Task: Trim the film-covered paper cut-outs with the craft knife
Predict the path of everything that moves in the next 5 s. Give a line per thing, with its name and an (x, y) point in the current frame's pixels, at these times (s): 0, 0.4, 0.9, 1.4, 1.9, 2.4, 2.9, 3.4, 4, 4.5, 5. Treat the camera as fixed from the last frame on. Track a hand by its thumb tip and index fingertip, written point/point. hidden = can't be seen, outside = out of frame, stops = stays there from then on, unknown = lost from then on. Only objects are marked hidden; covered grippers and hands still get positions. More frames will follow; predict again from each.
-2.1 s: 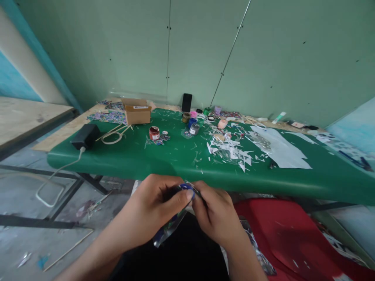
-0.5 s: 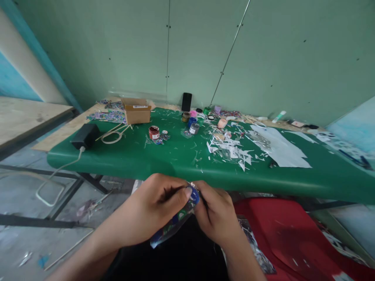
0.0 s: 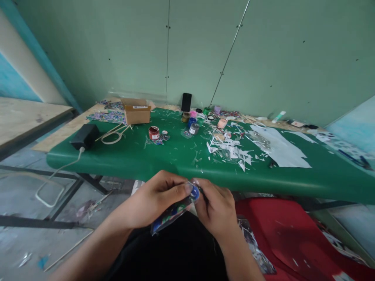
blue patterned film-covered paper cut-out: (174, 213) (176, 213) (178, 168) (169, 163) (164, 160) (169, 163) (167, 163) (169, 163) (168, 161) (169, 159) (165, 159)
green craft knife: (198, 187) (209, 173) (206, 168) (194, 154) (182, 163) (186, 164) (186, 165) (186, 166) (184, 165) (191, 165) (197, 164)
left hand: (197, 188)/(187, 209) (192, 191)/(178, 209) (178, 165)/(168, 164) (181, 162)/(180, 172) (181, 154)/(171, 165) (185, 157)/(177, 172) (182, 160)/(175, 174) (184, 163)/(178, 170) (181, 160)/(176, 169) (179, 160)/(175, 168) (180, 158)/(173, 170)
right hand: (195, 188)/(185, 185) (202, 173)/(193, 180) (195, 167)/(196, 178) (185, 152)/(184, 162) (183, 166)/(177, 155) (185, 165)/(180, 155) (186, 165)/(180, 156) (187, 166)/(181, 155) (185, 165)/(181, 152) (184, 163)/(181, 153) (195, 161)/(191, 152)

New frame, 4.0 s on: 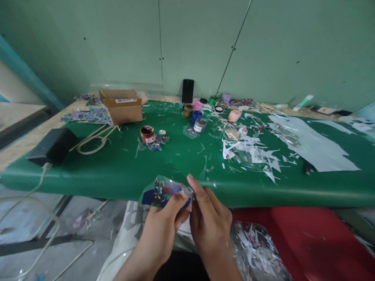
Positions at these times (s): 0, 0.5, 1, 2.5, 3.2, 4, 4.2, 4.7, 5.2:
blue patterned film-covered paper cut-out: (166, 192) (167, 186) (160, 191) (164, 187) (169, 195) (170, 196) (172, 200) (171, 202) (174, 205)
green craft knife: (194, 198) (204, 192) (212, 187) (222, 193) (209, 211) (206, 213) (205, 211) (206, 212) (207, 214)
left hand: (189, 190)/(181, 204) (184, 186)/(178, 202) (186, 187)/(175, 211) (184, 194)/(176, 210) (194, 198)/(191, 226) (196, 199)/(188, 230) (192, 201)/(185, 228) (195, 208)/(183, 236) (195, 209)/(183, 236)
right hand: (196, 196)/(187, 174) (194, 191)/(187, 173) (209, 182)/(201, 167) (210, 196)/(222, 217) (202, 208)/(198, 220) (199, 208)/(193, 221) (199, 209)/(192, 217) (198, 212)/(191, 219) (199, 215)/(193, 226)

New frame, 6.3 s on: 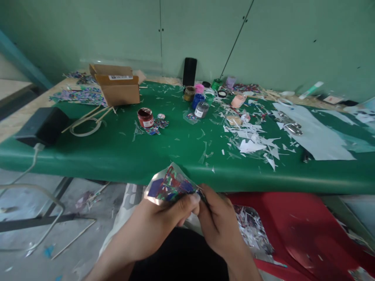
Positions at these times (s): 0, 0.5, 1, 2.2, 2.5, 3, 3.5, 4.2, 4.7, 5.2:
blue patterned film-covered paper cut-out: (172, 187) (172, 186) (175, 190) (175, 181) (176, 183) (183, 187) (189, 191) (194, 200) (199, 205) (200, 207)
left hand: (191, 195)/(177, 221) (190, 196)/(176, 219) (191, 200)/(173, 223) (201, 186)/(182, 199) (199, 190)/(179, 205) (199, 193)/(183, 215) (200, 202)/(193, 218) (192, 184)/(181, 208) (196, 190)/(183, 213) (203, 189)/(186, 213)
right hand: (196, 198)/(190, 204) (195, 198)/(188, 203) (195, 199)/(185, 200) (198, 197)/(187, 200) (197, 197)/(186, 197) (196, 200)/(186, 197) (199, 203)/(188, 192) (196, 205)/(186, 200) (191, 201)/(186, 199) (189, 196)/(185, 185)

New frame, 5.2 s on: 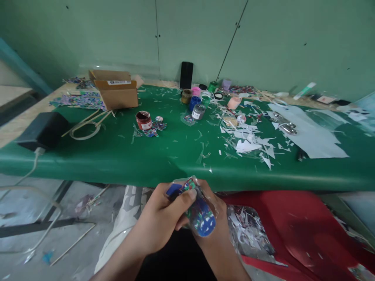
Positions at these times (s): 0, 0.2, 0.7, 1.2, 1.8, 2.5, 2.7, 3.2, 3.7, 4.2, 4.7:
blue patterned film-covered paper cut-out: (195, 205) (198, 220) (191, 203) (184, 194) (181, 200) (180, 202) (182, 200) (196, 201) (192, 206) (196, 208) (192, 200)
green craft knife: hidden (209, 176) (211, 179) (205, 183) (193, 193) (193, 194) (195, 191) hidden hidden hidden hidden
left hand: (198, 188)/(183, 211) (204, 199)/(190, 222) (201, 204)/(187, 214) (197, 187)/(193, 194) (198, 199)/(187, 204) (196, 196)/(189, 206) (197, 194)/(190, 202) (193, 185)/(186, 208) (191, 189)/(180, 211) (200, 191)/(185, 210) (199, 185)/(188, 202)
right hand: (186, 195)/(182, 185) (202, 172)/(193, 173) (197, 181)/(198, 195) (200, 187)/(197, 197) (191, 199)/(189, 212) (191, 201)/(184, 211) (194, 198)/(184, 200) (188, 195)/(186, 174) (182, 202)/(181, 180) (180, 196)/(184, 178) (187, 189)/(187, 171)

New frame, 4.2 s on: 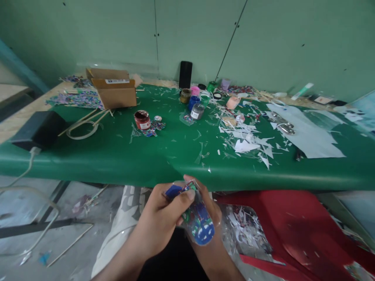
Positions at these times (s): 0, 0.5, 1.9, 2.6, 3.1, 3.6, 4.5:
blue patterned film-covered paper cut-out: (195, 208) (191, 200) (187, 189) (159, 169) (150, 169) (146, 170) (143, 173)
green craft knife: hidden hidden (260, 197) (230, 202) (224, 141) (221, 149) (221, 149)
left hand: (199, 192)/(183, 211) (198, 185)/(187, 202) (200, 192)/(195, 197) (171, 165)/(165, 166) (161, 163)/(156, 165) (158, 164)/(153, 166) (152, 167)/(149, 167)
right hand: (178, 196)/(183, 178) (186, 190)/(186, 171) (251, 191)/(242, 183) (225, 197)/(218, 189) (212, 147)/(209, 139) (223, 203)/(214, 201) (208, 206)/(209, 210)

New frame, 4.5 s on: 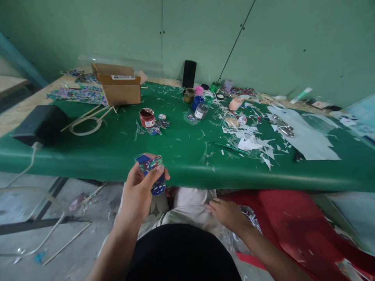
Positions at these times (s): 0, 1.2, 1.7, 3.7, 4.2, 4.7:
blue patterned film-covered paper cut-out: (153, 170) (155, 177) (152, 175) (137, 173) (139, 174) (150, 175)
left hand: (163, 164)/(159, 164) (167, 171)/(162, 167) (165, 169)/(159, 167) (149, 166)/(143, 164) (151, 167)/(144, 164) (163, 168)/(156, 164)
right hand: (210, 204)/(211, 209) (171, 221)/(165, 212) (191, 234)/(180, 226) (156, 204)/(165, 204) (172, 194)/(170, 194) (250, 215)/(252, 226)

